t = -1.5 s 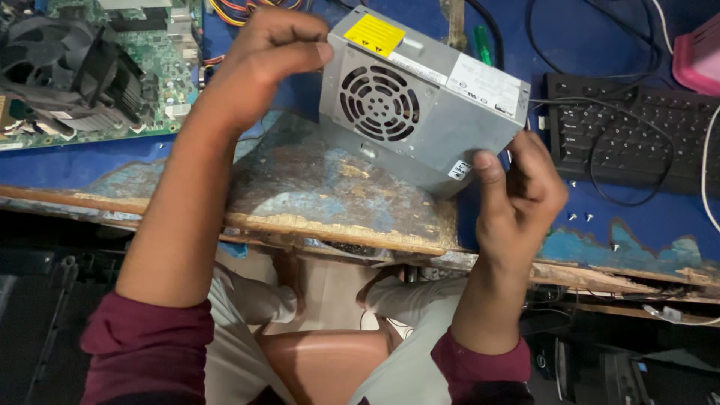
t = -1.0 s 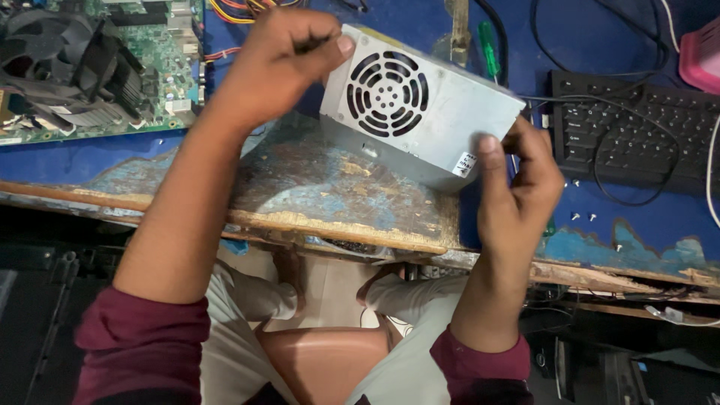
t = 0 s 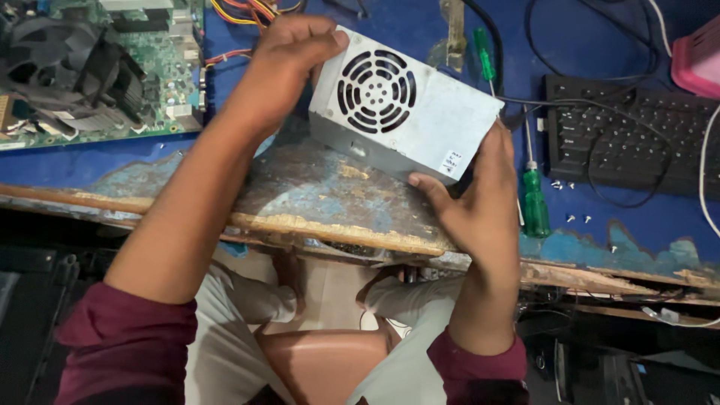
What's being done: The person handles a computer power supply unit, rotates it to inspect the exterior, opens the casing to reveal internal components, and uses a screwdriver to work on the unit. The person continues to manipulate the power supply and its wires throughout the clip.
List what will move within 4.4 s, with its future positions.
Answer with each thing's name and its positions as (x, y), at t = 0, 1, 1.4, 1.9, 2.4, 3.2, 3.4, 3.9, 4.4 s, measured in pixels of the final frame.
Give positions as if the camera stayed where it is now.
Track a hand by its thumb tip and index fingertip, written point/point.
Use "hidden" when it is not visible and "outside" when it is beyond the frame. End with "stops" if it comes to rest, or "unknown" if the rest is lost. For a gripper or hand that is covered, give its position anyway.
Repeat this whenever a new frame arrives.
grey metal power supply unit: (402, 108) (370, 106) (353, 118) (342, 125) (330, 127) (351, 121) (395, 105) (400, 116) (402, 113)
left hand: (347, 34)/(327, 67) (307, 21)/(320, 30) (285, 21)/(307, 24) (259, 19)/(301, 30) (253, 16)/(303, 30) (294, 22)/(305, 46) (297, 26)/(316, 34) (333, 60)/(333, 49) (338, 56)/(334, 72)
right hand: (413, 180)/(469, 112) (341, 249)/(352, 196) (396, 231)/(427, 173) (373, 230)/(395, 195) (352, 235)/(368, 193) (390, 223)/(393, 205) (432, 188)/(444, 158) (476, 167)/(476, 155) (469, 158)/(475, 173)

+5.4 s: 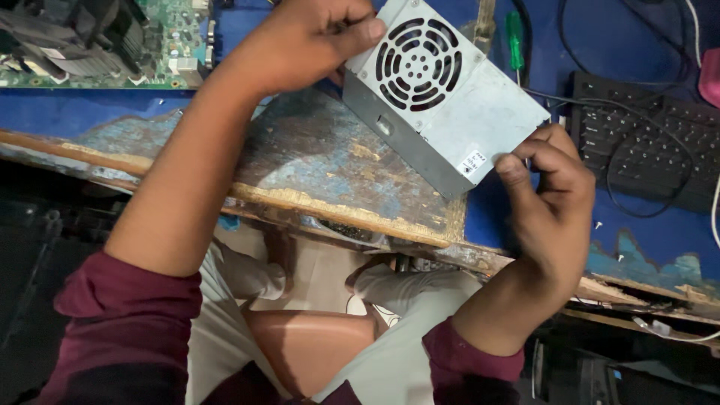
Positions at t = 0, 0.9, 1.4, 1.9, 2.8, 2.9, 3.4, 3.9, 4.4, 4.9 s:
grey metal power supply unit: (443, 97) (434, 103) (438, 106) (434, 104) (436, 104) (439, 106) (440, 101) (442, 105) (447, 96) (458, 94)
left hand: (380, 31)/(368, 52) (374, 27)/(377, 29) (371, 25)/(390, 17) (382, 21)/(386, 20) (384, 26)/(386, 26) (388, 28)/(384, 30) (391, 37)/(388, 39) (390, 42)/(383, 40) (388, 17)/(407, 0) (403, 59)/(427, 1)
right hand: (496, 161)/(508, 166) (477, 179)/(476, 168) (451, 199)/(455, 181) (443, 189)/(463, 187) outside/(702, 191) (619, 148)/(598, 102) (625, 99)/(579, 154) (510, 160)/(527, 163) (453, 194)/(525, 126) (457, 190)/(462, 170)

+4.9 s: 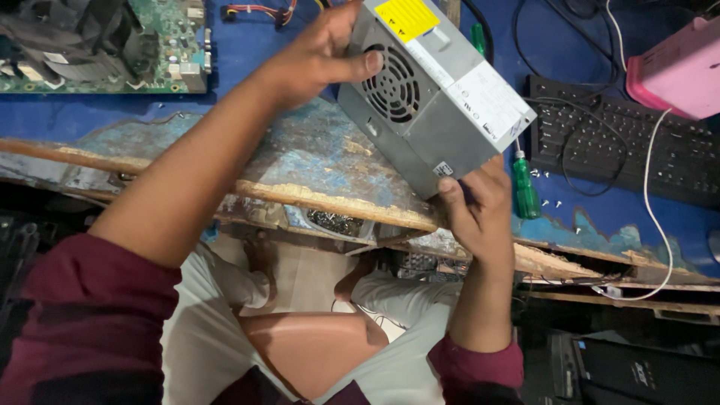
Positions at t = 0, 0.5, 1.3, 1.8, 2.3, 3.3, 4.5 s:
grey metal power supply unit: (433, 97) (437, 96) (438, 97) (432, 92) (408, 98) (413, 98) (424, 97)
left hand: (385, 68)/(401, 21) (383, 78)/(403, 24) (386, 114)/(400, 46) (392, 96)/(404, 32) (384, 47)/(379, 35) (379, 36)/(366, 22) (399, 80)/(380, 50)
right hand: (438, 180)/(441, 163) (426, 175)/(437, 166) (405, 173)/(446, 138) (410, 181)/(450, 138) (422, 174)/(444, 142) (448, 162)/(457, 159) (451, 162)/(459, 157)

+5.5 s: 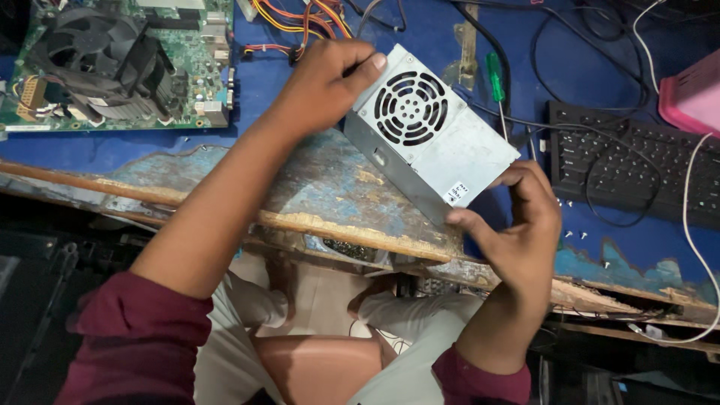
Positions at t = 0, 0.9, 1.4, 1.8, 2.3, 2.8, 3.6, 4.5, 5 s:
grey metal power supply unit: (428, 135) (420, 146) (421, 144) (418, 141) (418, 144) (409, 145) (409, 143) (429, 136) (440, 134)
thick green-handled screwdriver: (533, 155) (533, 155) (538, 191) (650, 242) (667, 253) (629, 230) (556, 211) (675, 188) (541, 181)
left hand: (383, 60)/(363, 78) (375, 80)/(354, 89) (384, 88)/(362, 96) (382, 84)/(365, 93) (379, 86)/(366, 97) (378, 85)/(354, 94) (375, 82)/(357, 95) (400, 121)/(398, 49) (392, 155)/(403, 48)
right hand: (446, 214)/(484, 186) (524, 180)/(545, 171) (532, 206)/(564, 198) (693, 234)/outside outside outside/(698, 211) (546, 206)/(559, 202) (675, 205)/outside (472, 200)/(537, 152)

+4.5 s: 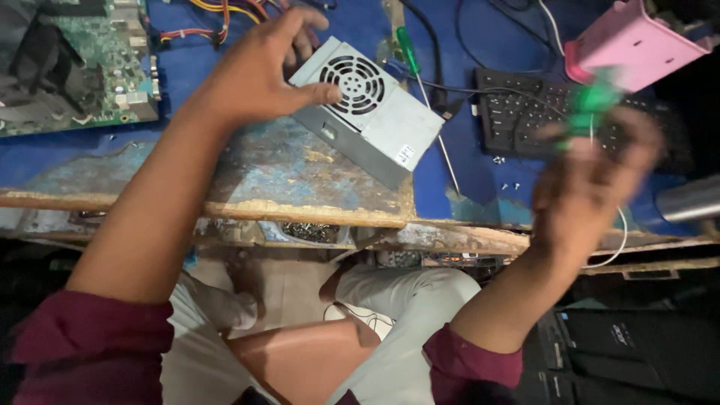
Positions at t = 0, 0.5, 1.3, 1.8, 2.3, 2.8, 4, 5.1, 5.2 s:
grey metal power supply unit: (366, 113) (374, 108) (372, 78) (367, 83) (370, 91) (370, 88) (368, 90) (366, 81) (362, 81)
thick green-handled screwdriver: (579, 126) (473, 140) (442, 122) (435, 134) (439, 126) (445, 149) (439, 134) (530, 138) (597, 152)
left hand: (335, 101)/(320, 29) (333, 136)/(325, 27) (330, 95)/(298, 26) (337, 87)/(318, 15) (352, 93)/(324, 14) (345, 107)/(322, 35) (241, 7)/outside (318, 59)/(307, 46) (315, 59)/(306, 49)
right hand: (581, 140)/(612, 117) (415, 168)/(465, 112) (430, 134)/(443, 97) (436, 154)/(430, 138) (432, 145)/(434, 122) (455, 168)/(434, 147) (441, 161)/(418, 162) (528, 157)/(519, 161) (581, 154)/(566, 153)

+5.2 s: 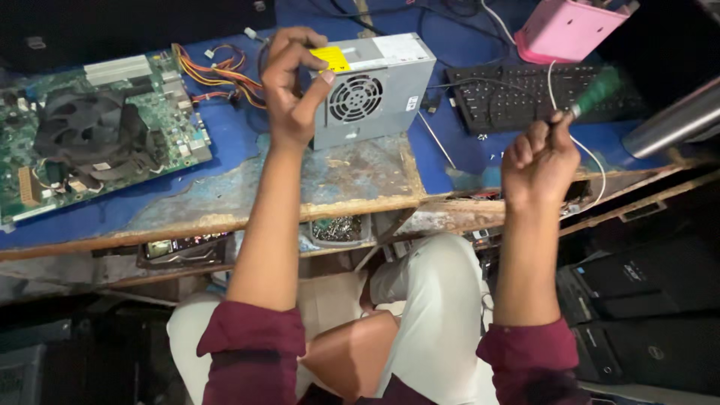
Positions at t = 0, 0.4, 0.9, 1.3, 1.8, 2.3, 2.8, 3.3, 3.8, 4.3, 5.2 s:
thick green-handled screwdriver: (574, 111) (559, 120) (489, 94) (432, 77) (434, 79) (436, 73) (456, 72) (435, 118) (399, 91) (454, 63) (429, 100)
left hand: (330, 79)/(320, 74) (319, 73)/(318, 68) (312, 65)/(308, 55) (304, 67)/(290, 25) (305, 68)/(267, 14) (307, 105)/(296, 109) (305, 106)/(298, 105) (305, 101)/(301, 98) (330, 117)/(310, 112) (324, 114)/(313, 98) (313, 99)/(309, 105)
right hand: (561, 117)/(548, 118) (551, 122)/(536, 127) (469, 111)/(451, 116) (421, 108)/(417, 120) (418, 109)/(412, 113) (421, 100)/(414, 104) (442, 96)/(429, 105) (427, 128)/(410, 143) (404, 112)/(387, 127) (433, 75)/(421, 96) (422, 112)/(394, 122)

